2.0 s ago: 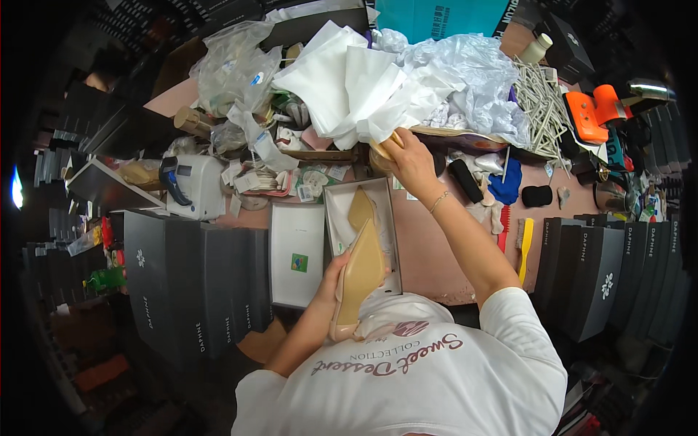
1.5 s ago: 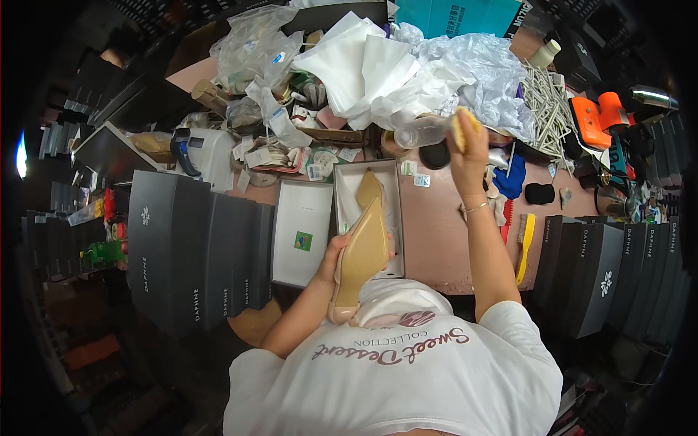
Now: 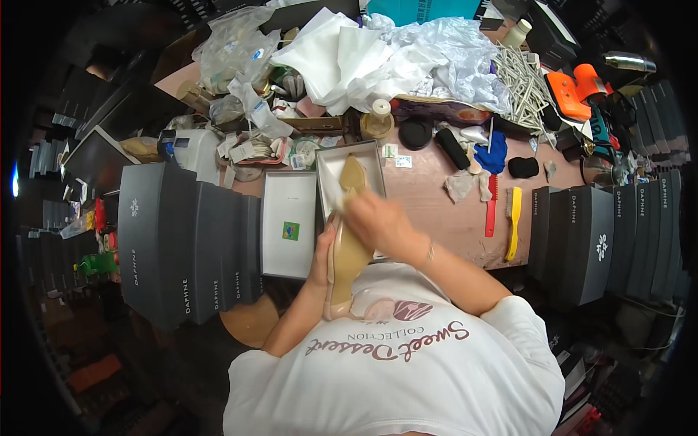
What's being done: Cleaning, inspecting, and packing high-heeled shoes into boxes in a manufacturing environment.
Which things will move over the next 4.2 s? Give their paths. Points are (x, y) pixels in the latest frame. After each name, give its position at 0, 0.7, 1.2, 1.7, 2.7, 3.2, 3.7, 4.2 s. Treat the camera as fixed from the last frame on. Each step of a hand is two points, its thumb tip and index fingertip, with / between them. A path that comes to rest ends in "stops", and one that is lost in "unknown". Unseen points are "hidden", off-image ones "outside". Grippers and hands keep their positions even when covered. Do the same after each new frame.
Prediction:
beige high-heeled shoe: (348, 259) (342, 246) (339, 243) (338, 242) (337, 241) (269, 195) (287, 208) (287, 208)
beige high-heeled shoe: (352, 177) (352, 177) (352, 177) (352, 177) (352, 177) (352, 177) (370, 197) (357, 221)
yellow cleaning sponge: (341, 202) (345, 260) (335, 265) (327, 268) (342, 293) (410, 205) (410, 213) (413, 185)
left hand: (329, 224)/(351, 205) (322, 221)/(352, 205) (318, 219)/(355, 209) (306, 223)/(348, 211) (304, 212)/(340, 210) (294, 203)/(283, 189) (368, 198)/(369, 198) (372, 252)/(379, 241)
right hand: (349, 235)/(349, 229) (354, 270)/(355, 267) (349, 256)/(348, 250) (346, 242)/(346, 236) (366, 306)/(357, 300) (416, 209)/(416, 205) (411, 217)/(410, 212) (405, 198)/(406, 191)

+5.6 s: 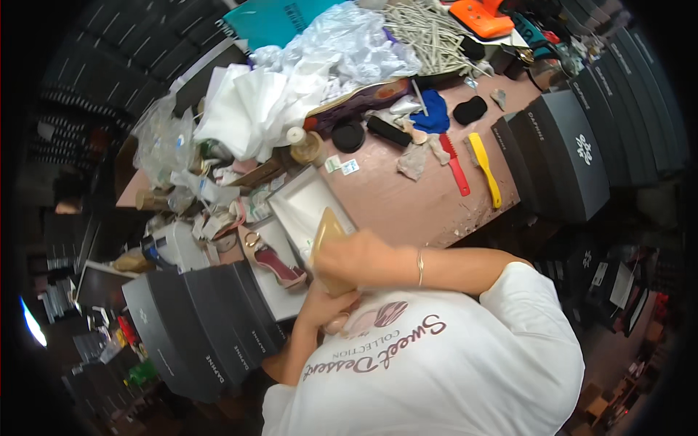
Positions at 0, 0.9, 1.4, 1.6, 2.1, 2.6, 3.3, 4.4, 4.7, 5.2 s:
beige high-heeled shoe: (269, 257) (269, 257) (269, 257) (269, 257) (269, 257) (269, 257) (269, 257) (310, 269) (320, 283) (314, 281)
beige high-heeled shoe: (330, 245) (331, 255) (325, 268) (309, 265) (319, 268) (320, 262) (298, 238) (322, 224) stops
yellow brush: (485, 169) (367, 225) (363, 164) (349, 239) (308, 251) (324, 191) (311, 239) (305, 289) (306, 267) (340, 193)
left hand: (357, 290)/(352, 272) (355, 285)/(354, 276) (355, 295)/(351, 288) (346, 287)/(341, 279) (348, 283)/(339, 267) (351, 293)/(345, 281) (331, 260)/(323, 246) (313, 281)/(344, 297) (324, 288)/(352, 304) (318, 290)/(352, 310)
right hand: (334, 248)/(331, 240) (409, 206)/(397, 182) (389, 179)/(376, 153) (390, 255)/(371, 227) (347, 265)/(324, 242) (349, 205)/(336, 181) (354, 240)/(334, 219) (354, 253)/(325, 243) (369, 283)/(330, 288) (373, 202)/(358, 181)

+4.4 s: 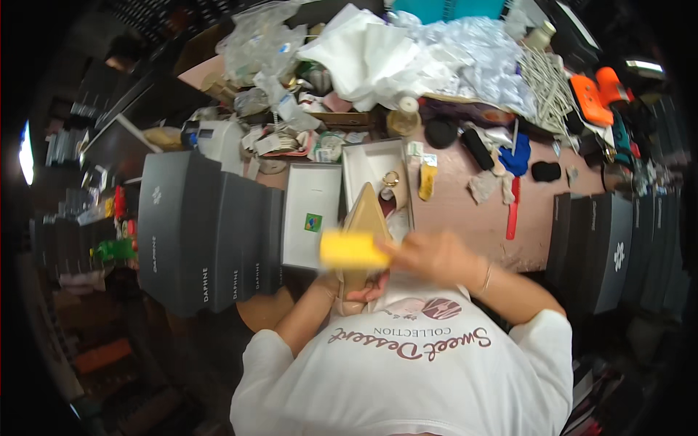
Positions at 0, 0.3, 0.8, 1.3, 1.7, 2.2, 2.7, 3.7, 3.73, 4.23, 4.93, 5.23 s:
beige high-heeled shoe: (362, 234) (362, 252) (362, 247) (357, 236) (357, 233) (323, 236) (336, 225) (384, 199) (385, 200) (373, 210) (360, 225) (365, 227)
beige high-heeled shoe: (388, 198) (388, 198) (388, 198) (388, 198) (388, 198) (381, 207) (423, 204) (428, 186) (428, 188) (447, 202) (460, 209) (460, 209)
yellow brush: (362, 251) (381, 231) (436, 181) (352, 269) (466, 204) (476, 210) stops
left hand: (361, 247)/(380, 276) (367, 258)/(382, 286) (364, 257)/(382, 292) (359, 236)/(384, 263) (361, 239)/(383, 271) (318, 231)/(343, 216) (344, 265)/(369, 231) (365, 185)/(408, 203) (366, 184)/(409, 202) (347, 189)/(393, 199) (351, 220)/(381, 217) (386, 247)/(377, 221)
right hand: (416, 241)/(399, 218) (419, 274)/(390, 262) (454, 205)/(451, 181) (396, 278)/(371, 256) (470, 224)/(473, 204) (381, 220)/(380, 221) (424, 237)/(404, 205) (456, 187)/(403, 209) (456, 187)/(403, 209) (443, 219)/(453, 207) (384, 296)/(396, 236) (382, 292)/(391, 237)

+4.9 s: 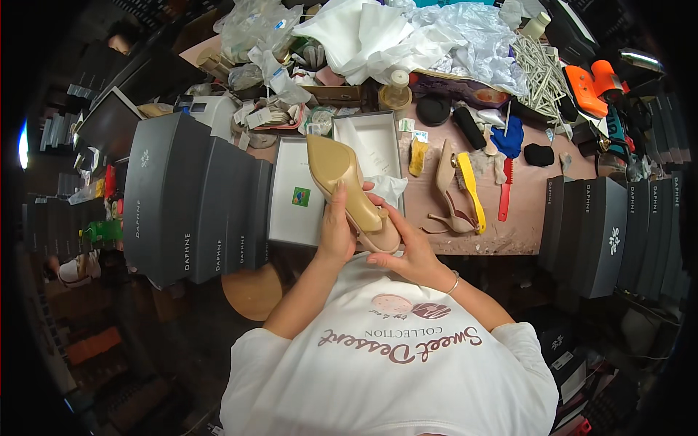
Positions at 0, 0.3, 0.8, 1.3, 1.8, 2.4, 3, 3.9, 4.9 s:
beige high-heeled shoe: (347, 191) (353, 194) (369, 180) (379, 187) (384, 200) (389, 198) (387, 202) (399, 203) (338, 160)
yellow cleaning sponge: (418, 157) (418, 157) (410, 159) (375, 200) (378, 235) (430, 151) (378, 224) (386, 231) (416, 153)
left hand: (337, 183)/(368, 184) (373, 214)/(365, 190) (347, 182)/(381, 186) (340, 188)/(389, 194) (343, 203)/(391, 210) (344, 197)/(395, 213) (348, 194)/(399, 205) (358, 196)/(409, 214) (317, 169)/(361, 167)
right hand: (371, 264)/(384, 203) (369, 261)/(379, 205) (411, 155)/(420, 145) (390, 211)/(384, 199) (392, 230)/(383, 221) (425, 158)/(426, 152) (398, 237)/(386, 222) (408, 241)/(395, 229) (392, 214)/(391, 192)

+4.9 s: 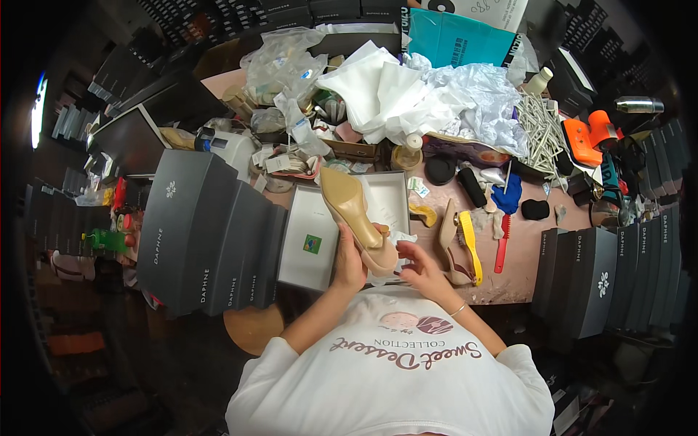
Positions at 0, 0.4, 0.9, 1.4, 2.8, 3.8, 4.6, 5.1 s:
beige high-heeled shoe: (354, 218) (356, 224) (368, 220) (374, 212) (377, 230) (385, 261) (391, 252) (358, 234)
yellow cleaning sponge: (423, 215) (423, 215) (416, 207) (440, 144) (421, 152) (388, 247) (393, 205) (427, 191)
left hand: (335, 225)/(375, 225) (360, 247)/(378, 236) (373, 253)/(377, 242) (380, 242)/(382, 230) (375, 273)/(386, 253) (384, 298)/(392, 269) (381, 296)/(390, 272) (374, 279)/(373, 252)
right hand: (399, 268)/(398, 248) (377, 296)/(377, 259) (419, 212)/(419, 204) (435, 153)/(434, 146) (421, 150)/(425, 133) (395, 266)/(390, 256) (409, 220)/(406, 209) (410, 259)/(405, 257)

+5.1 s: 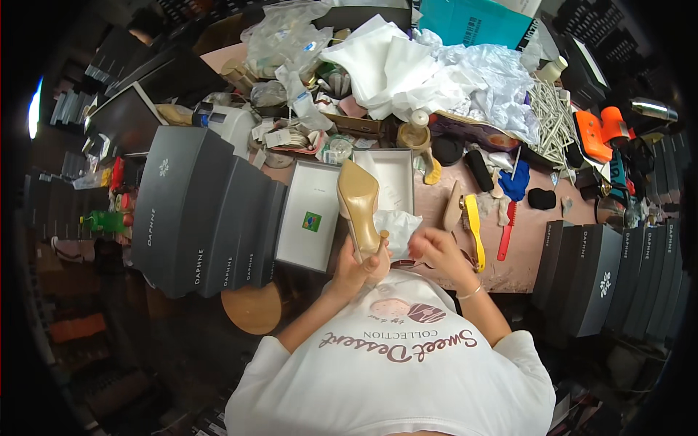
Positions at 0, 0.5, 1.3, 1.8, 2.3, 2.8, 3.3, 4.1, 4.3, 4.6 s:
beige high-heeled shoe: (361, 214) (375, 186) (370, 267) (410, 294) (435, 305) (441, 267) (457, 291) (418, 286) (419, 280) (421, 287)
white tissue paper sheet: (397, 230) (397, 230) (397, 230) (397, 230) (397, 230) (397, 230) (392, 232) (372, 204) (386, 202) (407, 228)
left hand: (376, 262)/(376, 232) (314, 234)/(334, 196) (373, 270)/(379, 256) (407, 296)/(406, 278) (425, 316)/(431, 291) (417, 296)/(423, 271) (369, 241)/(381, 232) (333, 158)/(328, 134) (380, 240)/(385, 212) (385, 246)/(391, 229)
right hand: (413, 241)/(409, 238) (386, 263)/(392, 251) (402, 356)/(407, 349) (410, 371)/(413, 366) (434, 323)/(441, 310) (413, 326)/(439, 287) (444, 323)/(461, 288) (422, 336)/(425, 286) (418, 324)/(426, 280) (410, 329)/(426, 285)

